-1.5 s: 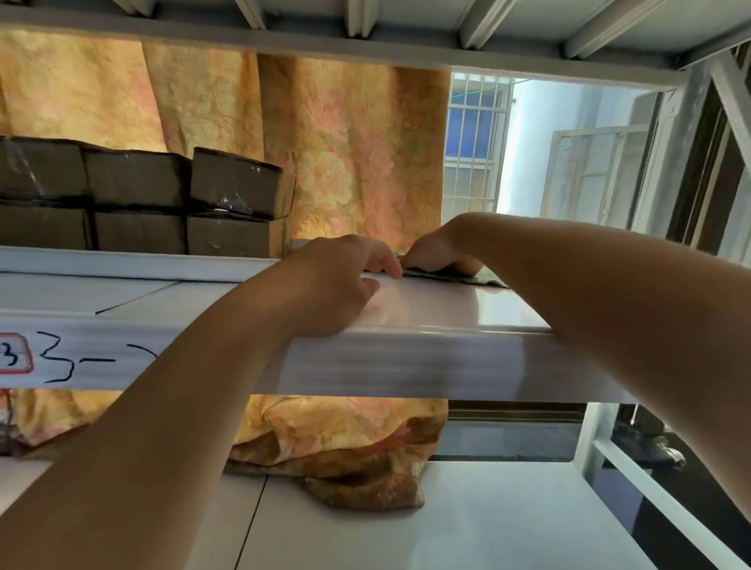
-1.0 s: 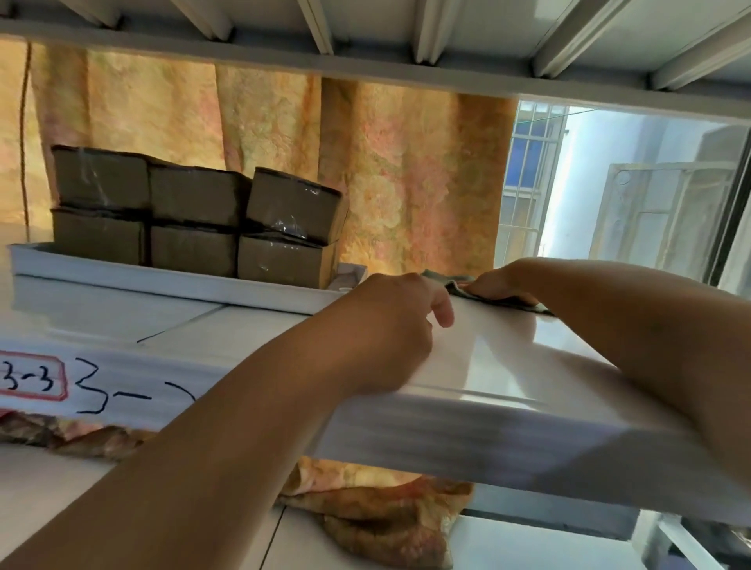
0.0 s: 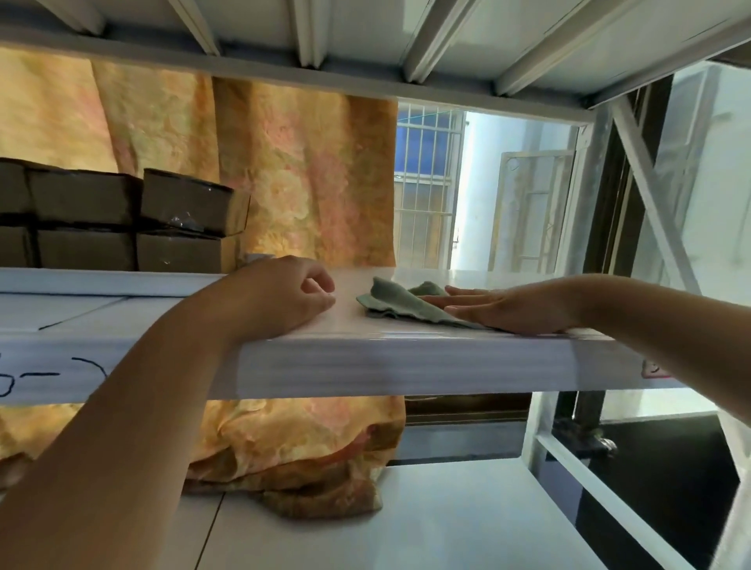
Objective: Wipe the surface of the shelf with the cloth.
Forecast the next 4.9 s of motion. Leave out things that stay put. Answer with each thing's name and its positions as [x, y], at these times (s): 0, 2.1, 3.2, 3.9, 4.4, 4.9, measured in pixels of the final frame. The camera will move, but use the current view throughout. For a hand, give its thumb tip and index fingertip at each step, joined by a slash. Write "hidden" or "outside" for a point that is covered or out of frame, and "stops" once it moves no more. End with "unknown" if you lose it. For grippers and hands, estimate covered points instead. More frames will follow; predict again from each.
green cleaning cloth: [425, 308] [441, 280] [506, 309] [510, 281] [483, 276] [514, 287]
left hand: [342, 294]/[343, 289] [392, 264]/[398, 272] [463, 262]/[477, 275] [461, 256]/[467, 264] [399, 254]/[417, 262] [426, 263]/[441, 269]
right hand: [447, 301]/[419, 291] [445, 284]/[444, 292] [508, 301]/[489, 294] [466, 270]/[469, 282] [464, 269]/[470, 282] [507, 285]/[503, 291]

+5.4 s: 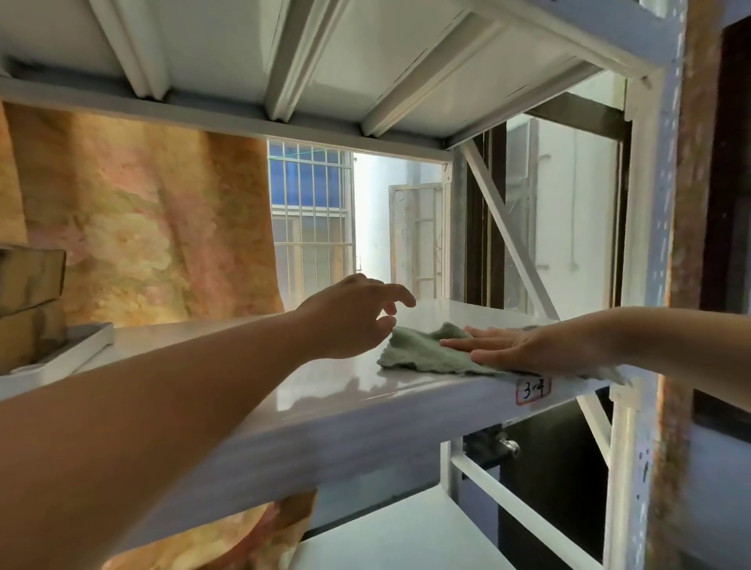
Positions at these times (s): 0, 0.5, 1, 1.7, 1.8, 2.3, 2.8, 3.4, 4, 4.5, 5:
green cleaning cloth: [452, 357] [457, 349] [470, 322] [423, 306] [421, 306] [446, 312] [436, 325] [352, 348] [118, 396] [231, 344] [320, 323]
left hand: [397, 313]/[419, 295] [439, 329]/[447, 321] [410, 312]/[426, 321] [396, 308]/[410, 306] [393, 309]/[406, 306] [393, 311]/[405, 310] [389, 297]/[399, 299] [323, 273]/[332, 277] [257, 261]/[269, 267] [206, 291]/[231, 296] [210, 310]/[230, 307]
right hand: [479, 357]/[445, 348] [435, 333]/[421, 325] [407, 314]/[425, 329] [403, 298]/[415, 306] [404, 298]/[412, 302] [443, 311]/[453, 319] [439, 325]/[447, 321] [348, 352]/[347, 339] [124, 396]/[122, 375] [170, 344]/[223, 356] [303, 319]/[323, 322]

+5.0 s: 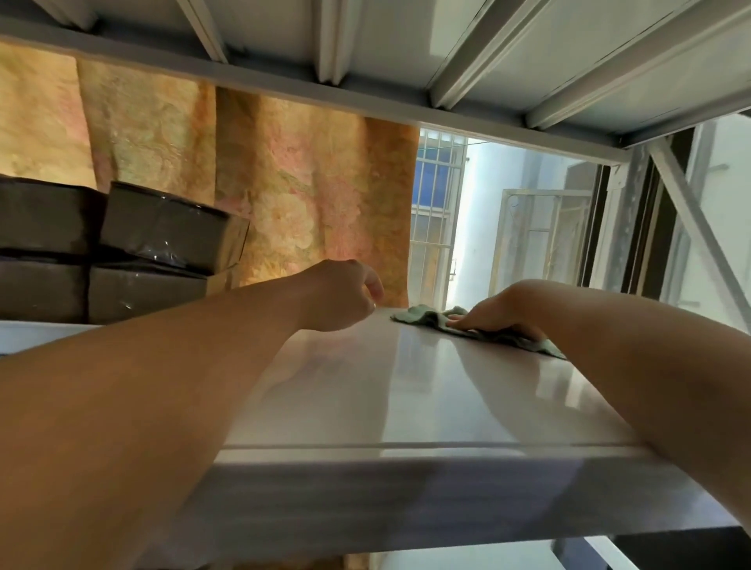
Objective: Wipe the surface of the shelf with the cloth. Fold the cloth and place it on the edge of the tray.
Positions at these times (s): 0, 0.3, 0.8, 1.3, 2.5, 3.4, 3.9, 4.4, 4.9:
green cleaning cloth: [464, 328] [484, 336] [455, 353] [455, 369] [426, 278] [460, 283] [436, 288] [440, 304] [422, 285]
left hand: [372, 297]/[388, 296] [403, 304]/[416, 313] [418, 283]/[427, 290] [405, 352]/[389, 355] [348, 228]/[350, 236] [435, 228]/[432, 206] [433, 248]/[425, 217] [419, 246]/[431, 238] [413, 224]/[439, 224]
right hand: [450, 321]/[463, 327] [470, 327]/[483, 324] [437, 349]/[428, 336] [512, 355]/[488, 344] [501, 232]/[492, 237] [466, 218]/[465, 230] [438, 235]/[424, 237] [436, 240]/[417, 242] [435, 255]/[428, 241]

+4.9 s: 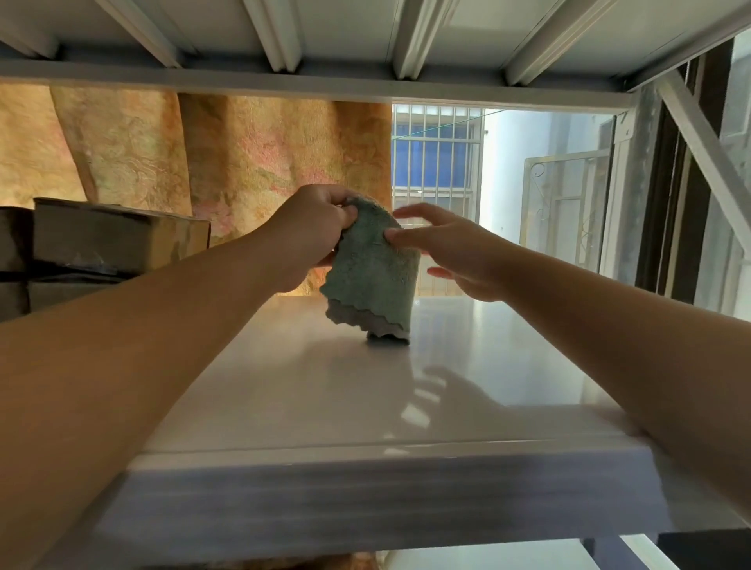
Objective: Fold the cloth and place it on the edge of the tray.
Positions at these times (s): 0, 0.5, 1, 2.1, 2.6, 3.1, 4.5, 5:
green cleaning cloth: [373, 270] [358, 265] [393, 282] [388, 267] [384, 266] [387, 261] [396, 234] [397, 234]
left hand: [356, 207]/[380, 204] [323, 199]/[358, 196] [363, 238]/[364, 240] [360, 240]/[367, 252] [349, 236]/[370, 240] [369, 225]/[379, 222] [362, 231]/[365, 234] [364, 236]/[367, 240]
right hand: [381, 237]/[379, 223] [404, 245]/[399, 239] [403, 224]/[409, 219] [405, 252]/[367, 232] [394, 267]/[361, 250] [382, 254]/[384, 232] [417, 231]/[421, 211] [417, 231]/[411, 227]

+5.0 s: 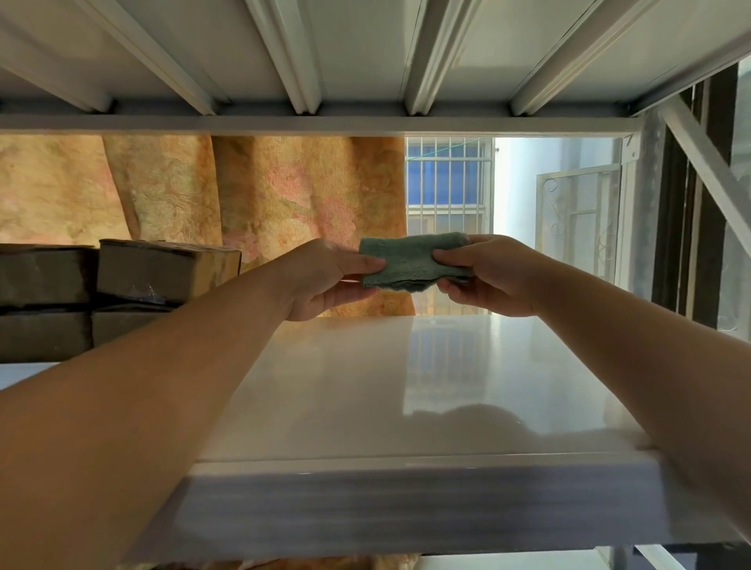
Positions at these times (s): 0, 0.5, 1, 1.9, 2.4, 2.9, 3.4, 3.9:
green cleaning cloth: [413, 261] [403, 223] [404, 236] [315, 255] [132, 319] [107, 344] [103, 352] [103, 357]
left hand: [383, 264]/[385, 268] [358, 225]/[379, 204] [354, 238]/[368, 225] [269, 241]/[282, 224] [77, 311]/[100, 306] [63, 328]/[69, 325] [47, 330]/[94, 331] [43, 351]/[73, 366]
right hand: [431, 258]/[426, 254] [435, 237]/[403, 221] [443, 222]/[423, 230] [346, 258]/[335, 271] [167, 304]/[183, 327] [177, 331]/[181, 340] [169, 332]/[132, 354] [184, 332]/[136, 359]

